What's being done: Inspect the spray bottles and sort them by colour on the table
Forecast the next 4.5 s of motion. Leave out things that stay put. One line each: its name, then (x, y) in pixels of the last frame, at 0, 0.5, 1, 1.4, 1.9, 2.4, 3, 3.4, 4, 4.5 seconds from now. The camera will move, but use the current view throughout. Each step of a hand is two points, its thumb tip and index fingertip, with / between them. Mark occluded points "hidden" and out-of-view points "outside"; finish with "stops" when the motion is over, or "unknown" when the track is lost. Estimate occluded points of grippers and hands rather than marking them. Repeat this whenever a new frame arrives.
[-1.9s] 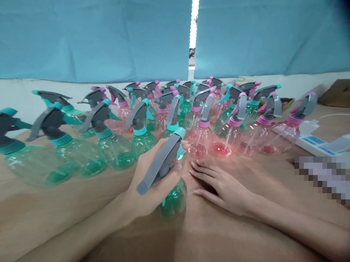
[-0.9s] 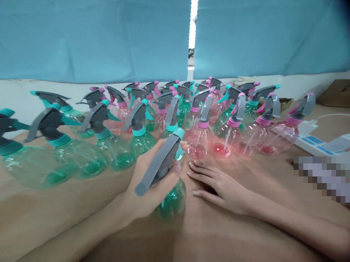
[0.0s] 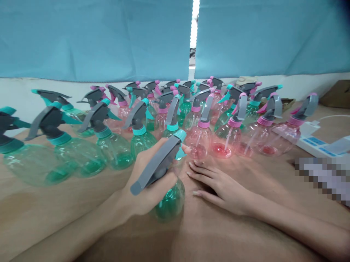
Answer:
green spray bottle with grey and teal trigger: (165, 185) (163, 186) (165, 183) (165, 183) (164, 184) (165, 183) (165, 183) (164, 180) (163, 177) (162, 175)

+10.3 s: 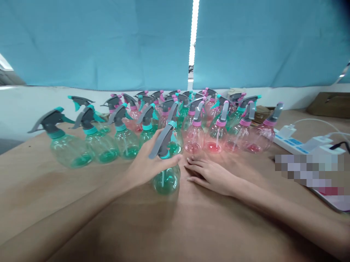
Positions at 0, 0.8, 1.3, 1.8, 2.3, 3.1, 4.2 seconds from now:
green spray bottle with grey and teal trigger: (156, 169) (138, 180) (37, 208) outside (35, 159) (36, 159) (34, 150)
green spray bottle with grey and teal trigger: (66, 144) (66, 144) (66, 144) (66, 144) (66, 144) (68, 155) (77, 215)
right hand: (189, 179)/(185, 168) (148, 200)/(144, 169) (65, 196)/(80, 170) (41, 163)/(65, 147) (41, 161)/(65, 143) (46, 157)/(65, 145) (81, 218)/(87, 195)

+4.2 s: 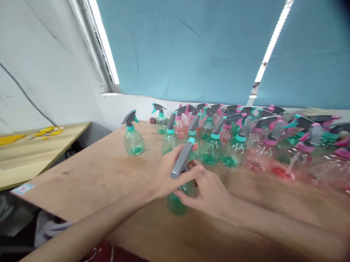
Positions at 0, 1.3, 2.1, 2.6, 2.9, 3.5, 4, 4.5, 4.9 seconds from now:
green spray bottle with grey and teal trigger: (179, 186) (234, 172) (234, 170) stops
left hand: (200, 167)/(197, 148) (248, 161)/(255, 149) (244, 159)/(253, 159) (244, 159)/(251, 149) (244, 159)/(253, 149) (247, 157)/(251, 150) stops
right hand: (179, 189)/(179, 174) (248, 201)/(236, 176) (248, 201)/(236, 176) (249, 200)/(236, 175) stops

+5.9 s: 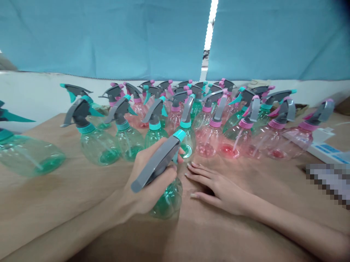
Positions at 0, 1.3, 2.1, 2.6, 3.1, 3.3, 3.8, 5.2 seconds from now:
left hand: (173, 167)/(180, 160) (176, 166)/(185, 147) (175, 166)/(185, 150) (172, 166)/(181, 160) unknown

